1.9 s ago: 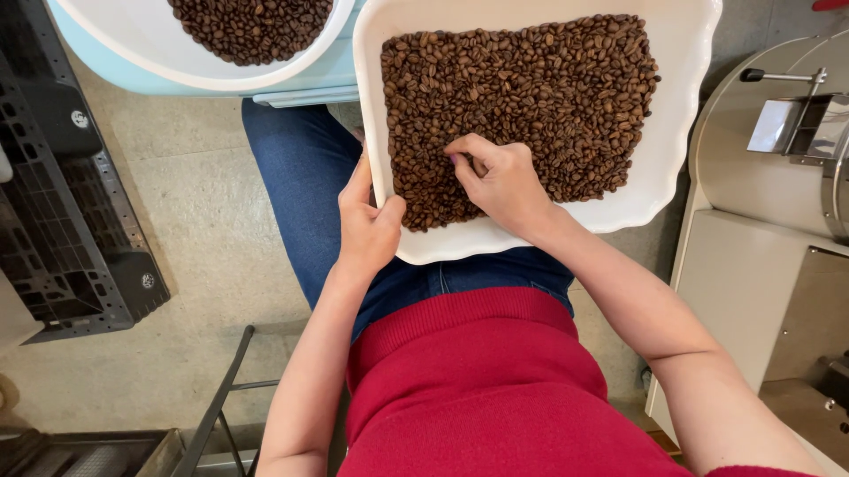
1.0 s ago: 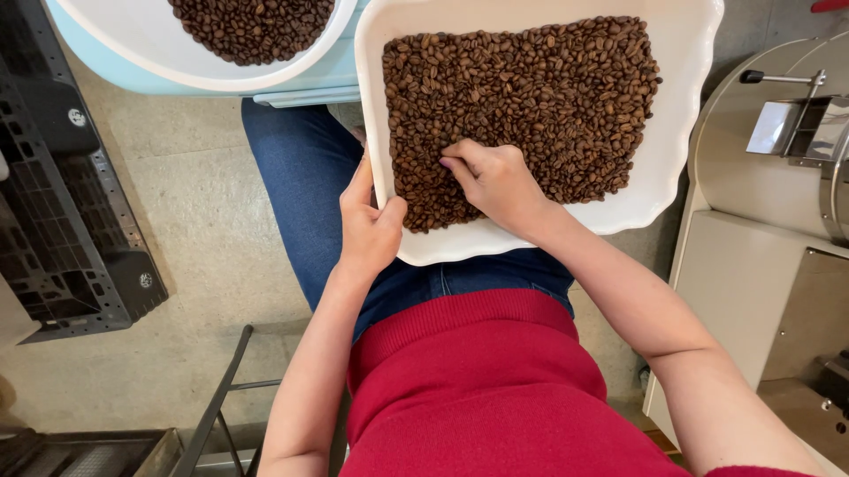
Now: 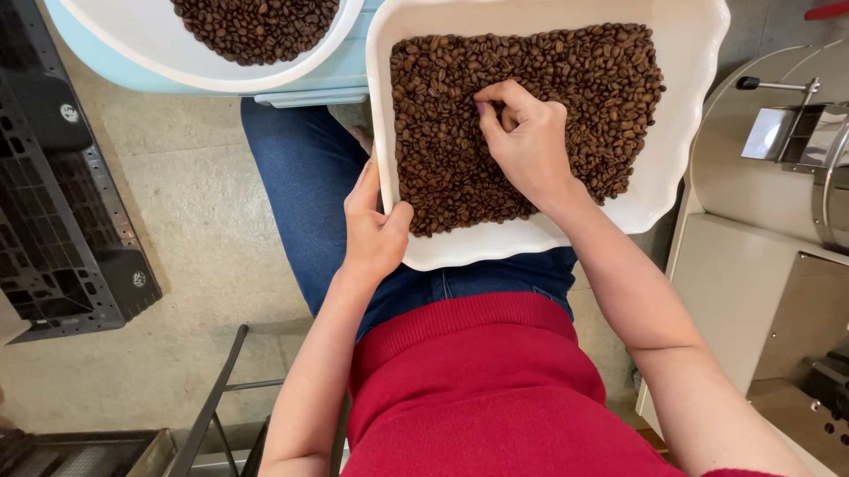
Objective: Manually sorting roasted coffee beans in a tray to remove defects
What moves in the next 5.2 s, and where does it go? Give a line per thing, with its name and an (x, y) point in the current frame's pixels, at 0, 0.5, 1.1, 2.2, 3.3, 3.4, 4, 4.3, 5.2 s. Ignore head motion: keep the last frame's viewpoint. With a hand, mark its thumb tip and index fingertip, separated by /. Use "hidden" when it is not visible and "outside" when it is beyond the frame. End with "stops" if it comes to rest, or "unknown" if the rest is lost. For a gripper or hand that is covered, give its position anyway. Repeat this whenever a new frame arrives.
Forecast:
left hand: (398, 204)/(389, 137) (395, 202)/(388, 136) (398, 202)/(381, 131) (404, 202)/(396, 186) (418, 196)/(425, 149) (418, 195)/(424, 146) (418, 193)/(422, 145) (400, 202)/(392, 128) (402, 202)/(394, 130)
right hand: (480, 103)/(473, 107) (440, 104)/(440, 94) (467, 106)/(453, 113) (375, 122)/(355, 78) (615, 90)/(623, 77) (607, 92)/(616, 77) (616, 121)/(603, 114) (578, 149)/(566, 140) (544, 146)/(536, 142)

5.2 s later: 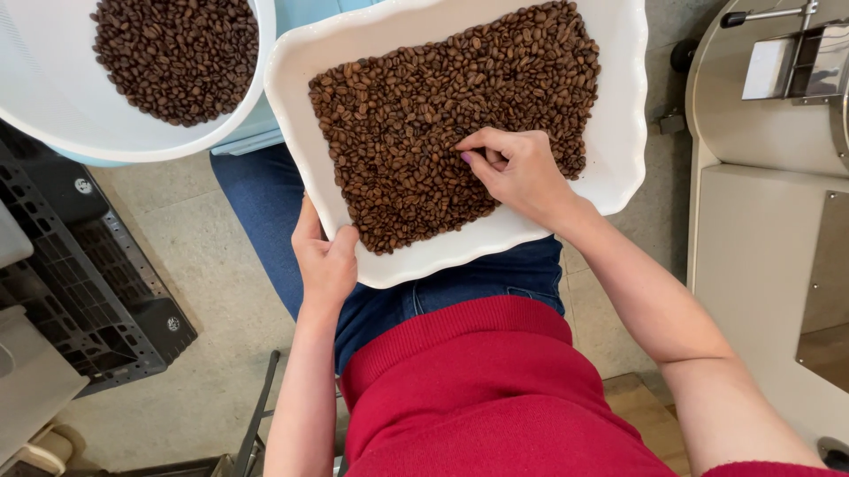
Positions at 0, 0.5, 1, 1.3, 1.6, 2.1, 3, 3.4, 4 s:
right hand: (471, 154)/(461, 153) (461, 123)/(450, 116) (462, 117)/(450, 129) (419, 117)/(404, 122) (400, 122)/(399, 117) (462, 97)/(442, 110) (431, 213)/(420, 199) (435, 147)/(423, 147) (426, 132)/(417, 134)

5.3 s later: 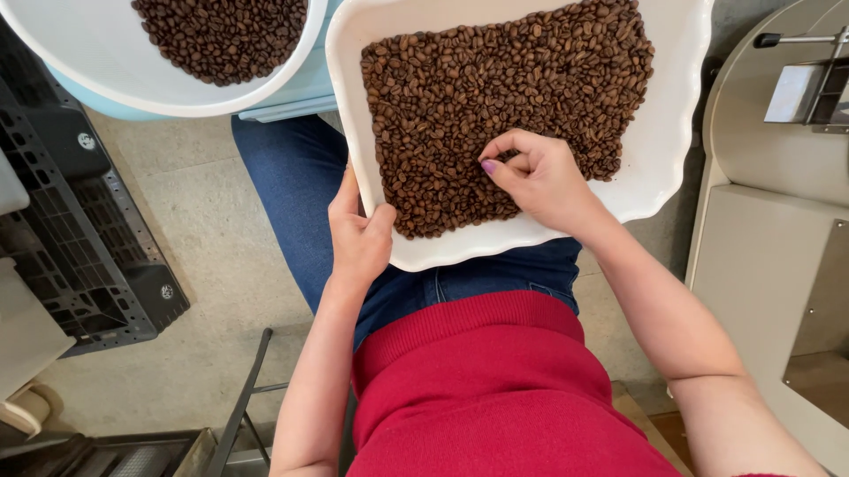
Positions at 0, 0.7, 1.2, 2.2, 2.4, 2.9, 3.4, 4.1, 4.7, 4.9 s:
right hand: (491, 166)/(486, 161) (516, 173)/(500, 167) (532, 167)/(521, 171) (471, 198)/(462, 193) (472, 194)/(465, 191) (519, 173)/(511, 180) (492, 214)/(483, 212) (497, 206)/(489, 211) (492, 191)/(486, 197) (493, 178)/(483, 196)

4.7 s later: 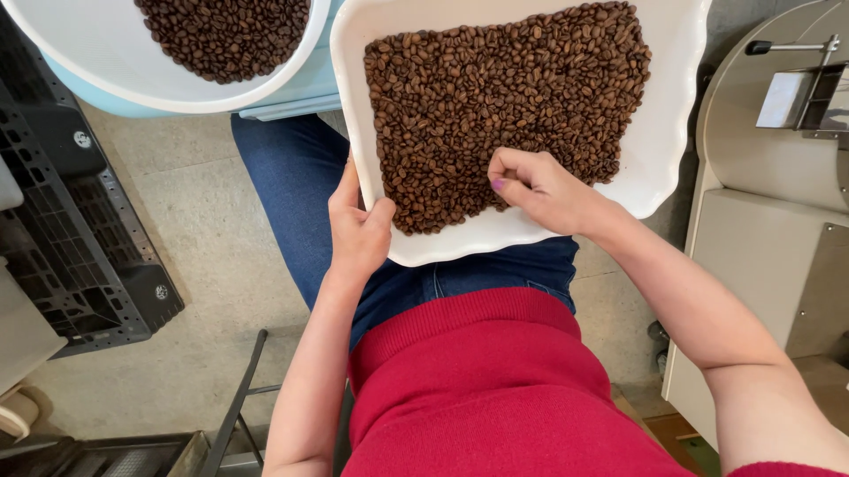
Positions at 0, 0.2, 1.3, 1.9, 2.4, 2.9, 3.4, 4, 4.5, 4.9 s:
left hand: (382, 205)/(359, 133) (382, 207)/(361, 133) (383, 206)/(363, 139) (382, 203)/(360, 135) (383, 190)/(360, 137) (383, 189)/(360, 134) (388, 186)/(366, 129) (395, 185)/(386, 141) (396, 181)/(386, 134) (395, 181)/(384, 133)
right hand: (492, 187)/(486, 194) (493, 175)/(484, 193) (457, 200)/(446, 198) (471, 195)/(466, 203) (435, 200)/(424, 199) (441, 199)/(433, 198) (525, 178)/(514, 192) (565, 96)/(547, 73) (550, 33)/(546, 30) (538, 31)/(541, 23)

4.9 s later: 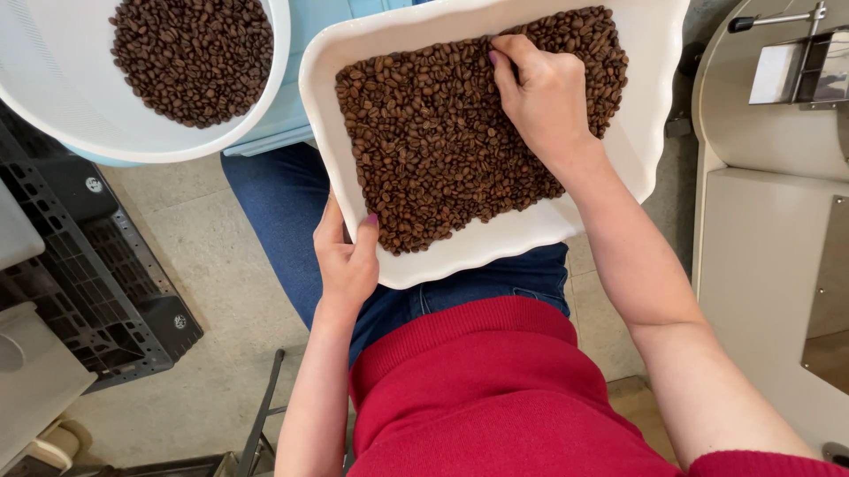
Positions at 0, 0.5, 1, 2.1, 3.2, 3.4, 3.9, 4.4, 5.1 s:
left hand: (369, 215)/(352, 169) (368, 216)/(353, 169) (368, 215)/(337, 163) (368, 213)/(337, 159) (369, 215)/(339, 161) (371, 215)/(346, 163) (370, 215)/(340, 161) stops
right hand: (496, 51)/(497, 42) (562, 104)/(546, 112) (519, 137)/(505, 129) (531, 141)/(520, 130) (533, 138)/(531, 132) (571, 138)/(571, 142) (555, 151)/(536, 156) (524, 155)/(518, 151) (550, 149)/(545, 154)

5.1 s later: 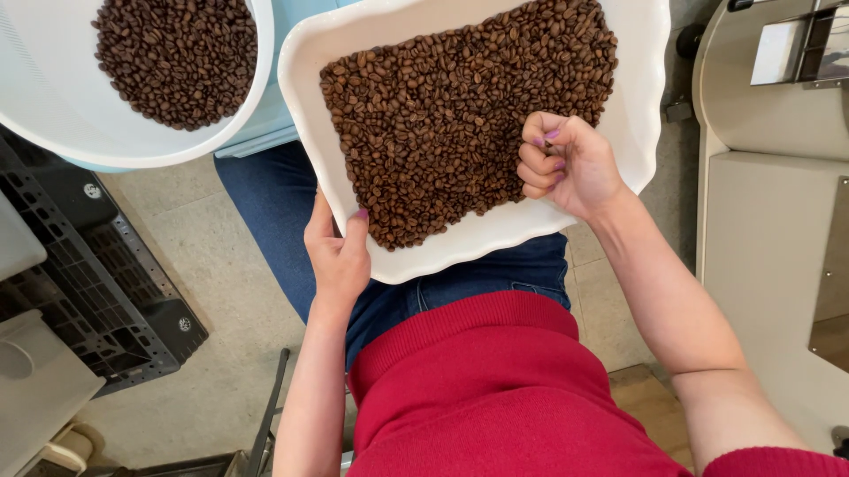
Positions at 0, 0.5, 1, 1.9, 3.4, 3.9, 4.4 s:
right hand: (537, 137)/(533, 143) (502, 139)/(491, 156) (490, 135)/(470, 134) (477, 155)/(466, 145) (499, 125)/(502, 126) (528, 151)/(523, 162) (490, 176)/(479, 170)

